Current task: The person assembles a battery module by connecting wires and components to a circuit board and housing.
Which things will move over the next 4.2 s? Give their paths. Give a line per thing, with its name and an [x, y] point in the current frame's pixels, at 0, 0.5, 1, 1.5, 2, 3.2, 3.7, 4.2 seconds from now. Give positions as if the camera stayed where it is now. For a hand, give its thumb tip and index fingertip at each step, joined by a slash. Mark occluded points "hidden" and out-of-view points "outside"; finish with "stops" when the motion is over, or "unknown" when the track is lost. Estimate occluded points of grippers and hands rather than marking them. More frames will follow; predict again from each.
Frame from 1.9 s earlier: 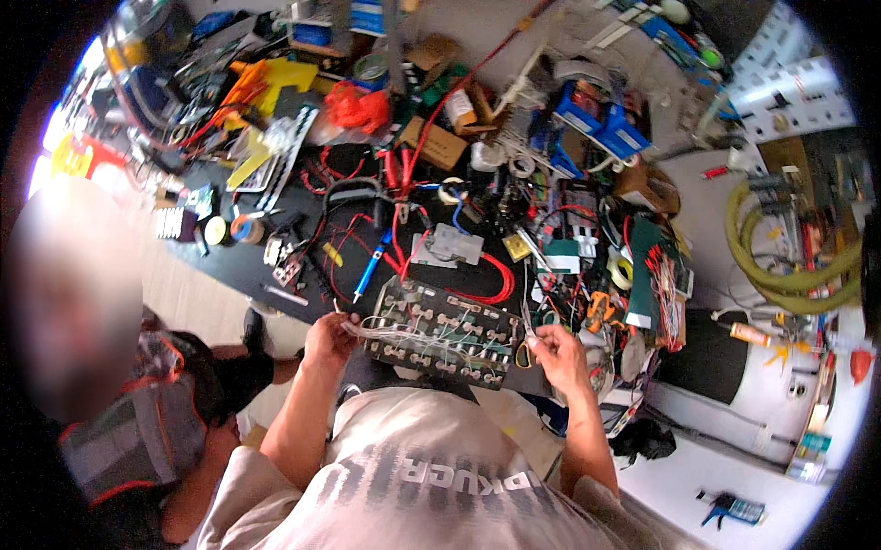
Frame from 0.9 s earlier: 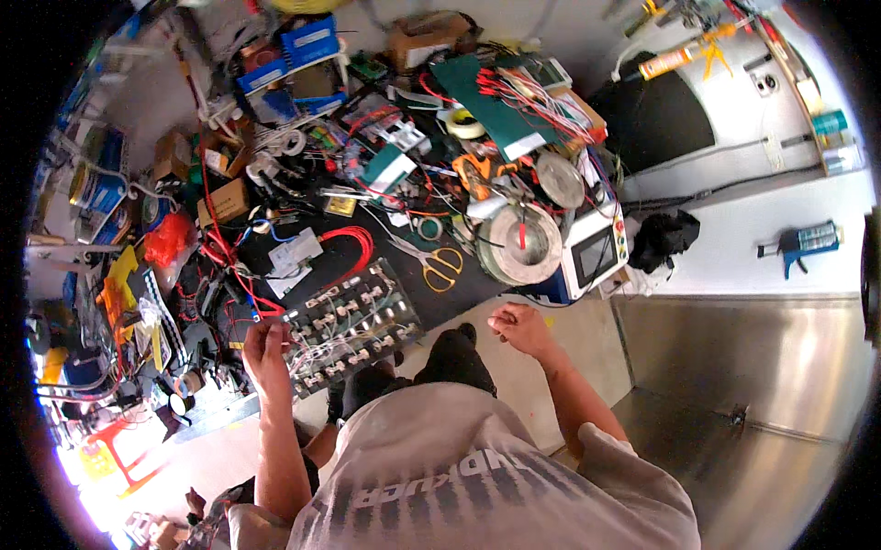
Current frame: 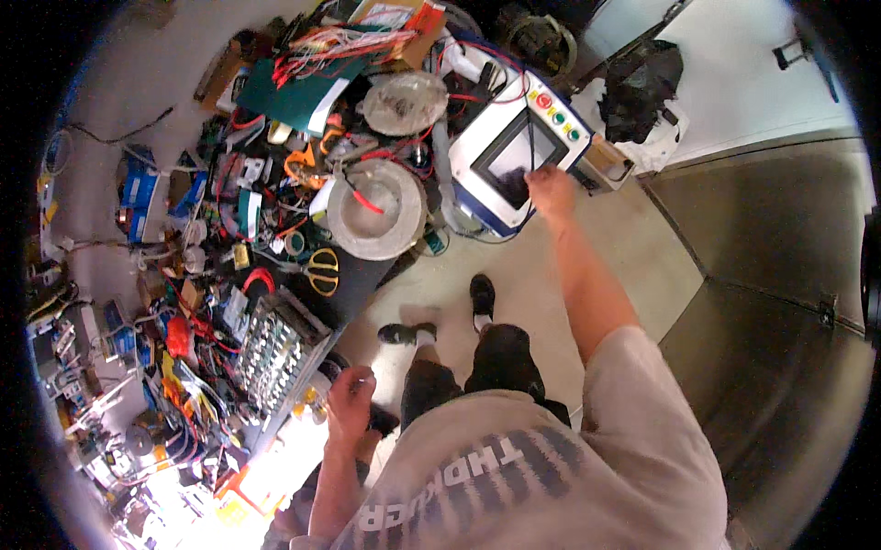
black power cord: [531, 148] [536, 163] [521, 192] [480, 287] [541, 285] [386, 355] [329, 352] [291, 329]
clear-handled soldering iron: [269, 231] [269, 231] [269, 231] [269, 231] [269, 231] [269, 231] [269, 239] [224, 293]
left hand: [369, 382]/[368, 375] [385, 395]/[381, 387] [414, 362]/[410, 357] [442, 297]/[451, 298] [425, 307]/[426, 311] [252, 274]/[263, 269] [246, 238]/[250, 238] [193, 299]/[200, 294]
right hand: [524, 178]/[533, 180] [531, 200]/[539, 203] [489, 249]/[491, 242] [445, 355]/[441, 340] [727, 165]/[713, 146] [362, 344]/[370, 340] [296, 363]/[303, 356] [219, 327]/[219, 315]

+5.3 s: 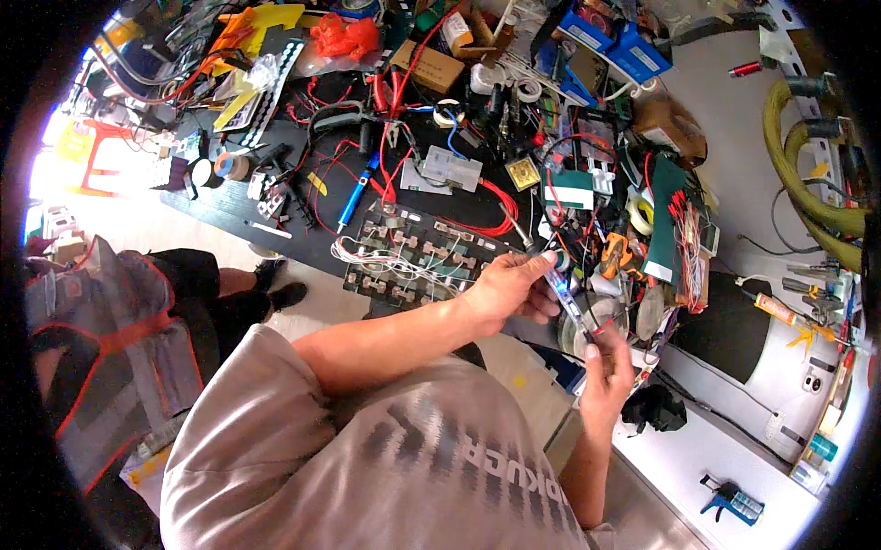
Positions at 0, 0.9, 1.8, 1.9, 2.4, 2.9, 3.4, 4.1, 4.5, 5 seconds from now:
black power cord: [588, 308] [613, 366] [614, 391] [614, 393] [615, 397] [615, 398] [610, 408] [611, 401] [637, 408] [647, 434]
clear-handled soldering iron: [560, 289] [556, 301] [567, 334] [568, 334] [572, 339] [572, 342] [567, 350] [563, 339] [558, 344] [551, 391]
left hand: [550, 251]/[556, 283] [428, 272]/[430, 273] [396, 224]/[393, 214] [395, 223]/[393, 215] [383, 215]/[386, 206] [377, 213]/[380, 202] [402, 217]/[406, 198] [352, 216]/[354, 220] [360, 223]/[358, 222] [361, 220]/[360, 216]
right hand: [598, 347]/[607, 333] [562, 295]/[542, 270] [564, 323]/[552, 302] [565, 323]/[553, 302] [572, 328]/[559, 308] [571, 330]/[559, 309] [569, 340]/[558, 321] [564, 329]/[550, 308] [538, 341]/[531, 309] [538, 404]/[526, 360]

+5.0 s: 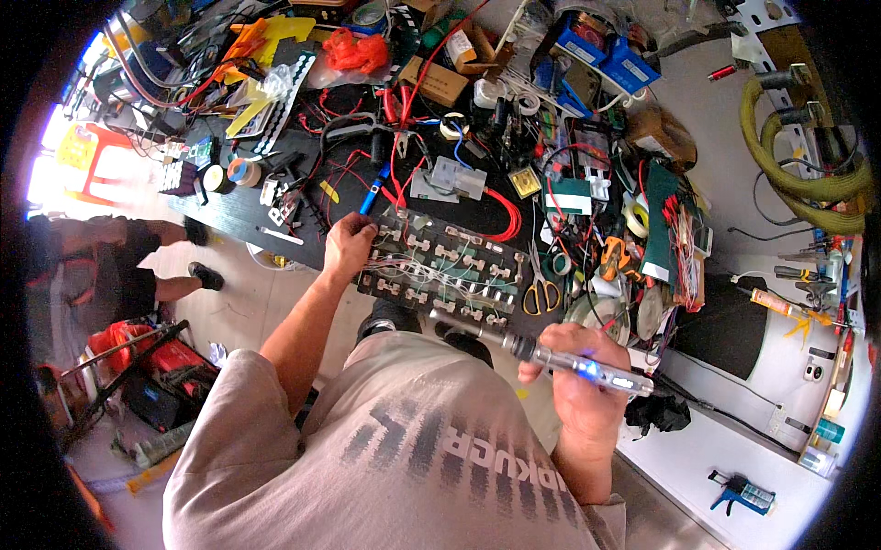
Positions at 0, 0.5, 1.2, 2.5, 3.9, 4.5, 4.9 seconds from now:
black power cord: [663, 396] [689, 418] [642, 379] [617, 375] stops
clear-handled soldering iron: [571, 364] [614, 506] [566, 337] [556, 328] [559, 318] stops
left hand: [372, 227]/[370, 223] [396, 197]/[396, 191] [389, 195]/[390, 194] [384, 193]/[385, 195] [528, 370]/[560, 324] [533, 374]/[565, 326] [534, 374]/[569, 328]
right hand: [562, 375]/[546, 338] [611, 543]/[620, 503] [542, 339]/[539, 306] [528, 326]/[528, 299] [533, 318]/[534, 286] stops

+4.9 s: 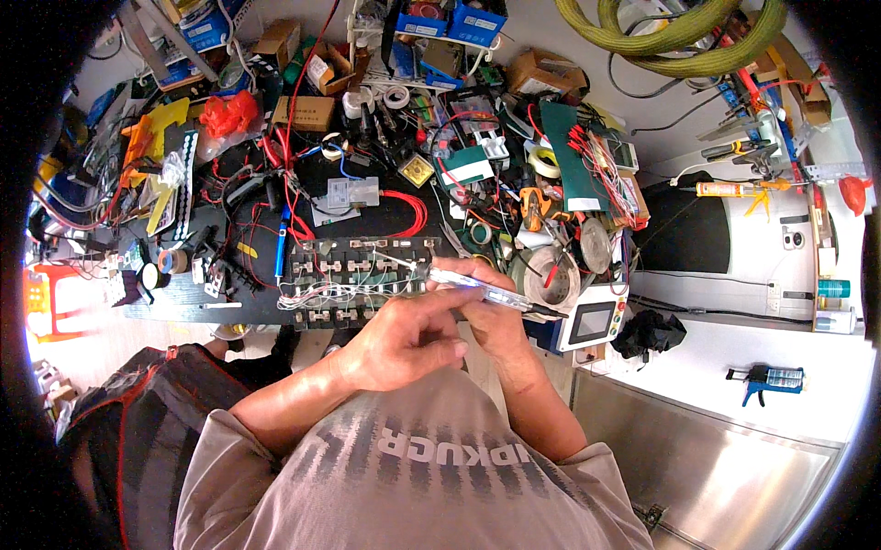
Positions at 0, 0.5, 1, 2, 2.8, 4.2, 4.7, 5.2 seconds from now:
black power cord: [553, 316] [552, 316] [553, 318] [561, 320] [606, 405] [601, 401] [601, 402] [591, 395]
clear-handled soldering iron: [475, 287] [475, 287] [476, 289] [490, 289] [546, 372] [528, 368] stops
left hand: [455, 350]/[477, 294] [458, 350]/[477, 296] [458, 350]/[479, 296] [410, 296]/[423, 262] [369, 340]/[371, 337] [391, 393]/[381, 376] stops
right hand: [450, 294]/[439, 268] [451, 294]/[438, 266] [450, 296]/[441, 268] [461, 290]/[458, 267] [519, 359]/[527, 342] [494, 364]/[497, 350] [499, 366]/[501, 351] [496, 371]/[498, 355]

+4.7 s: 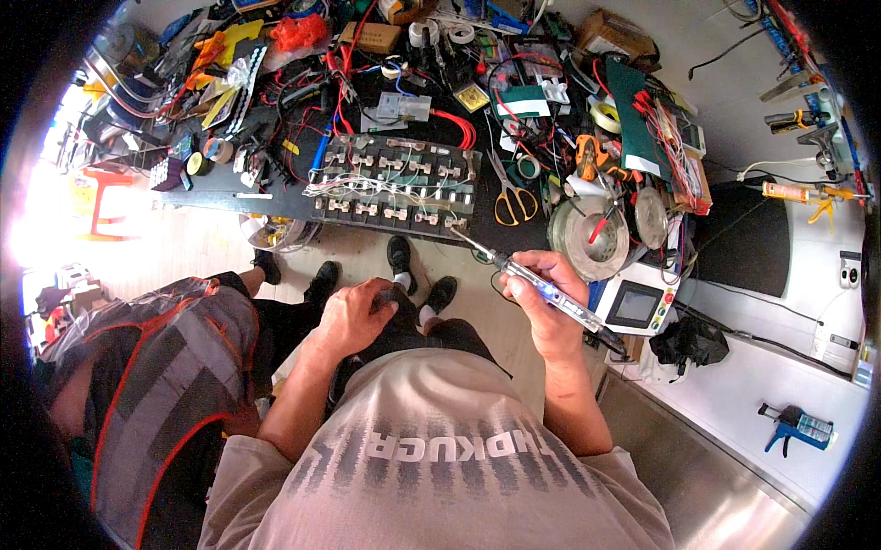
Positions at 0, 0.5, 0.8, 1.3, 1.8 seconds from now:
black power cord: [626, 359] [615, 344] [615, 341] [619, 340] [613, 323]
clear-handled soldering iron: [551, 293] [542, 289] [541, 291] [548, 289] [559, 264]
left hand: [392, 306]/[385, 287] [389, 305]/[383, 286] [391, 304]/[386, 285] [397, 298]/[393, 283] [436, 234]/[439, 226]
right hand: [510, 279]/[516, 263] [504, 281]/[510, 262] [502, 284]/[507, 259] [509, 281]/[513, 256] [530, 249]/[536, 234]

